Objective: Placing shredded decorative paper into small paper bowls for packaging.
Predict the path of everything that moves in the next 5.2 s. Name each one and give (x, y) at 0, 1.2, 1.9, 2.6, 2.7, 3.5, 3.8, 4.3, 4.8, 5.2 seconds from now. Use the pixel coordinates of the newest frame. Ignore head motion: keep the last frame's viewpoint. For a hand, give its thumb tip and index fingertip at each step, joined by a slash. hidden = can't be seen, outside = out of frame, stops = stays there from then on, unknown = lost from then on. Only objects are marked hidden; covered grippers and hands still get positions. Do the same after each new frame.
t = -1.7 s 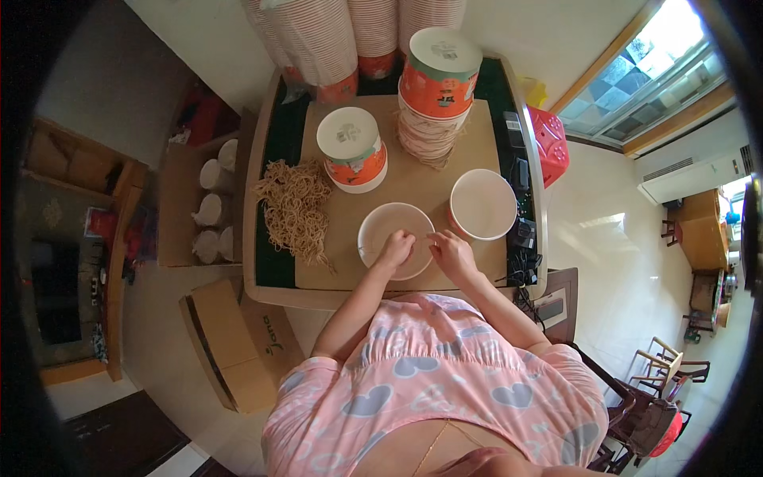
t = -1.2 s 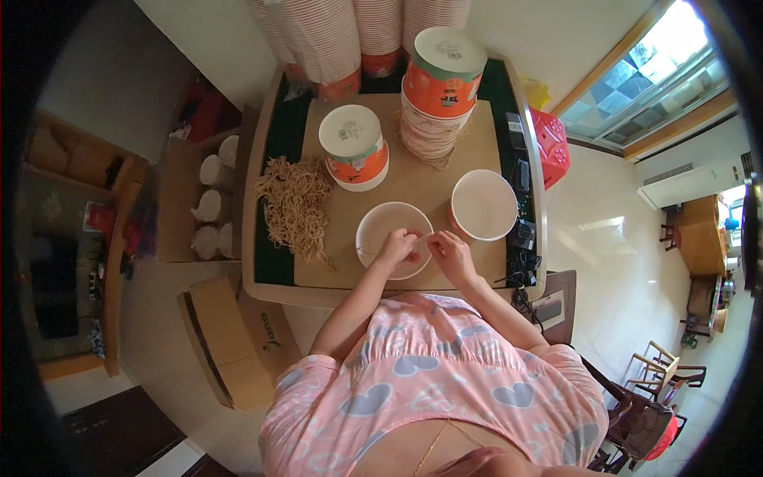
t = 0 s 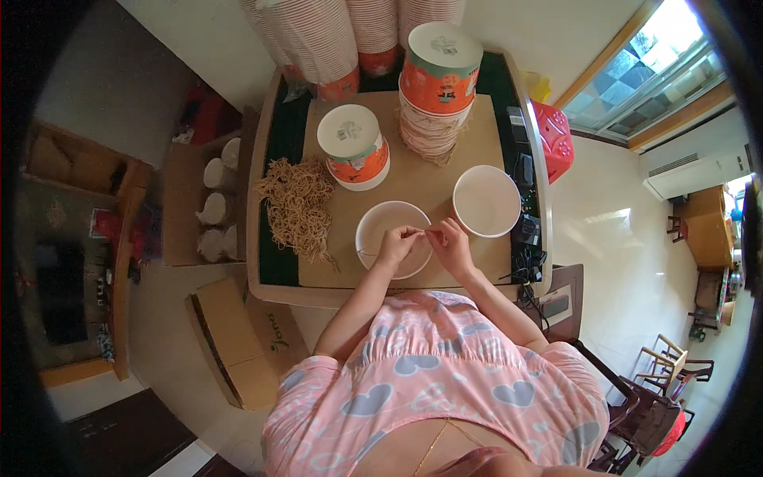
tan twine handle: (424, 231) (425, 227) (418, 230) (421, 234) (422, 234) (417, 236) (422, 237) (424, 236) (418, 234) (407, 233)
left hand: (422, 231)/(422, 234) (421, 235)/(422, 235) (418, 238)/(417, 236) (415, 237)/(414, 236) (416, 237)/(414, 236) (418, 238)/(413, 238) (420, 238)/(414, 238) (418, 239)/(417, 235) (413, 235)/(410, 234) (402, 233)/(400, 233)
right hand: (431, 236)/(430, 233) (429, 227)/(430, 226) (424, 232)/(424, 229) (426, 236)/(424, 219) (426, 237)/(423, 218) (424, 237)/(423, 233) (428, 238)/(429, 234) (426, 236)/(424, 239) (423, 238)/(422, 236) (416, 242)/(416, 235)

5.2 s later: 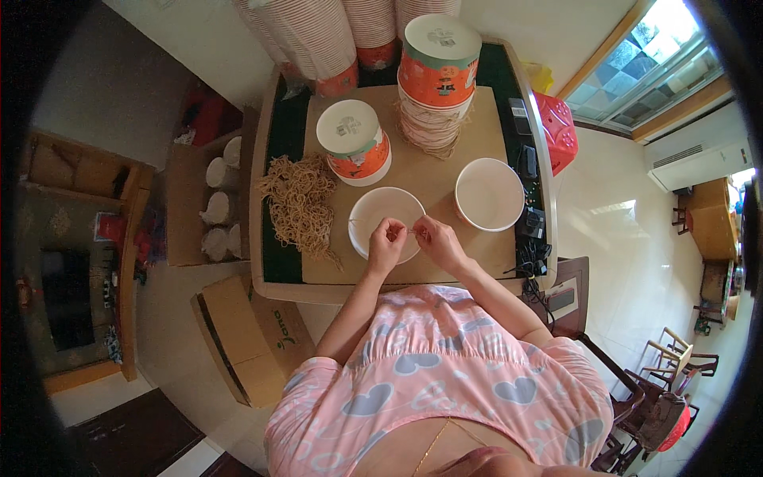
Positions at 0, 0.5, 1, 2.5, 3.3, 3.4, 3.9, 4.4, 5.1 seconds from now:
orange paper bucket with white interior: (386, 224) (390, 224) (392, 226) (401, 259) (413, 144) (430, 79) (440, 58) stops
orange paper bucket with white interior: (489, 194) (489, 194) (489, 194) (489, 194) (489, 194) (489, 194) (489, 194) (489, 194) (429, 219)
tan twine handle: (409, 229) (408, 228) (411, 230) (426, 222) hidden hidden hidden hidden hidden
left hand: (405, 229)/(403, 229) (404, 230)/(401, 229) (404, 230)/(400, 230) (364, 237)/(369, 241) (360, 152)/(348, 116) (374, 87)/(357, 41) (421, 97)/(411, 48) (362, 173)/(360, 156) (312, 218)/(308, 217)
right hand: (418, 237)/(418, 230) (418, 235)/(418, 229) (420, 234)/(422, 231) (429, 222)/(425, 220) (482, 149)/(459, 129) (499, 77)/(481, 42) (515, 62)/(507, 23) (488, 82)/(475, 47) (463, 215)/(459, 197)

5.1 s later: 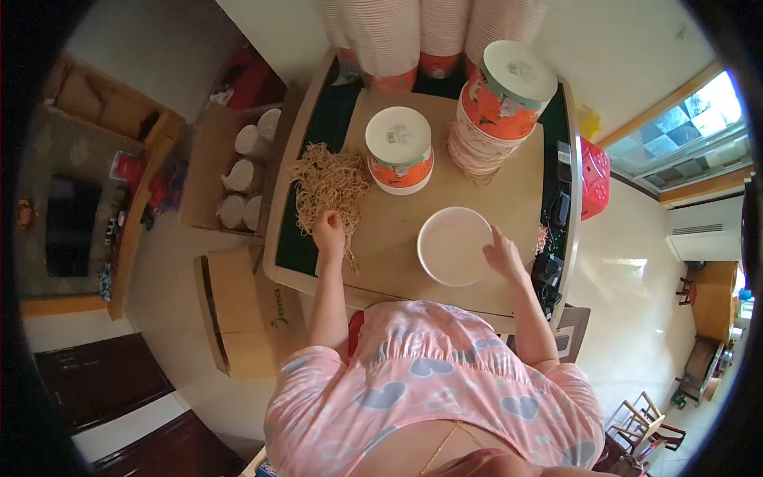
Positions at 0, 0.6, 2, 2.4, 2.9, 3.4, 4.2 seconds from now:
orange paper bucket with white interior: (457, 246) (453, 244) (453, 244) (453, 244) (449, 242) (427, 228) (429, 232)
tan twine handle: (333, 216) (295, 167) (462, 279) (476, 289) (475, 286) (466, 288) (464, 285)
left hand: (338, 214)/(335, 212) (278, 153)/(280, 157) (453, 272)/(452, 270) (488, 272)/(490, 262) (479, 261)/(479, 248) (448, 246)/(452, 234) (455, 243)/(457, 236)
right hand: (488, 248)/(489, 228) (499, 240)/(508, 221) (471, 281)/(472, 282) (499, 264)/(498, 261) (495, 260)/(497, 258) (461, 241)/(465, 237) (465, 242)/(467, 239)

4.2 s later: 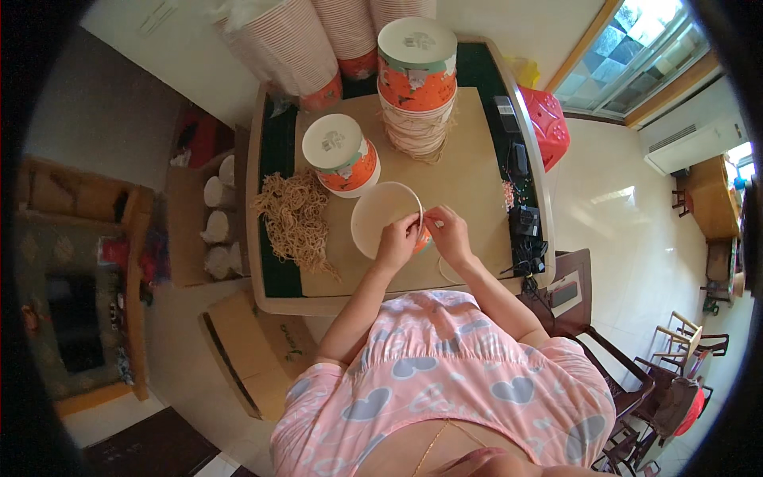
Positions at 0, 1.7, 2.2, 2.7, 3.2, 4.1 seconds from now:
tan twine handle: (440, 261) (429, 230) (433, 226) (437, 217) (429, 215) (425, 218)
left hand: (418, 224)/(419, 217) (423, 225)/(425, 228) (433, 218)/(426, 224) (433, 215)/(435, 218) (430, 219)/(427, 219) (421, 221)/(419, 220)

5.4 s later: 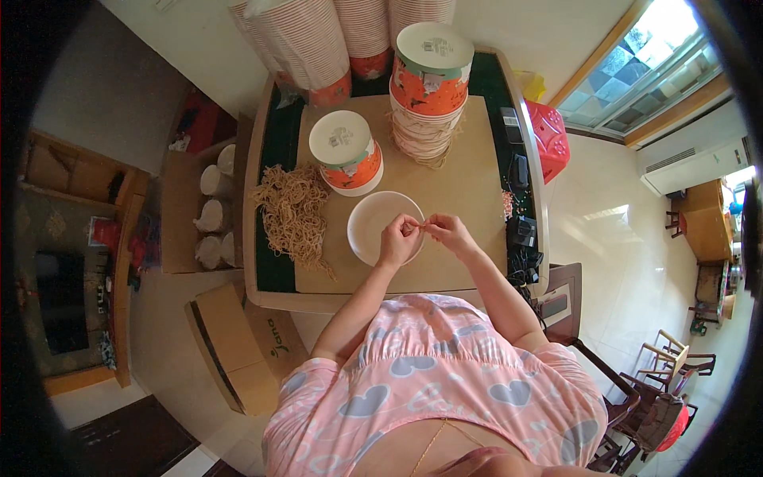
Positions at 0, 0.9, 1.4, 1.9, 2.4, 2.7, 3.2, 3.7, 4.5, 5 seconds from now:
tan twine handle: (421, 225) (408, 231) (419, 234) (420, 237) (417, 236) (414, 234) (415, 235) (424, 231) (437, 246) (439, 248)
left hand: (418, 226)/(415, 226) (400, 232)/(400, 232) (412, 236)/(413, 237) (414, 238)/(413, 240) (410, 235)/(411, 238) (408, 235)/(410, 237) (412, 239)/(413, 241) (413, 238)/(415, 243) (439, 258)/(440, 261) (445, 260)/(447, 264)

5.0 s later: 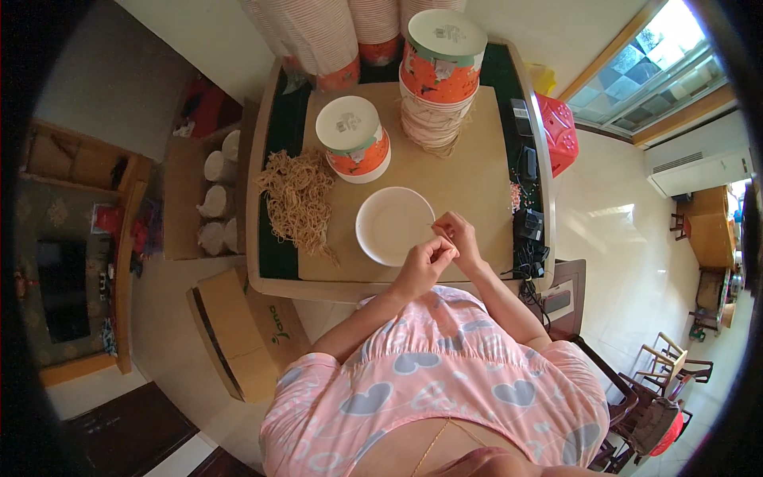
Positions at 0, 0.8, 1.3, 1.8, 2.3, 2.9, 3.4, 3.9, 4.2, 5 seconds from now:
orange paper bucket with white interior: (396, 225) (421, 205) (423, 181) (423, 181) (423, 181) (414, 183) (413, 192) (413, 195) (414, 201) (422, 209)
tan twine handle: (446, 237) (398, 233) (427, 237) (435, 225) (449, 219) (452, 209) (443, 205) (444, 205) (446, 207) (456, 226)
left hand: (452, 250)/(454, 254) (384, 212)/(391, 214) (403, 230)/(407, 234) (411, 227)/(410, 229) (445, 214)/(445, 217) (436, 204)/(438, 197) (427, 208)/(433, 196) (434, 210)/(438, 199) (440, 212)/(444, 206) (446, 218)/(447, 220)
right hand: (436, 229)/(440, 224) (412, 258)/(406, 249) (456, 218)/(449, 215) (464, 213)/(466, 202) (454, 226)/(456, 224) (456, 203)/(457, 204) (446, 206)/(450, 202) (447, 207)/(451, 204) (450, 210)/(454, 208) (463, 229)/(466, 226)

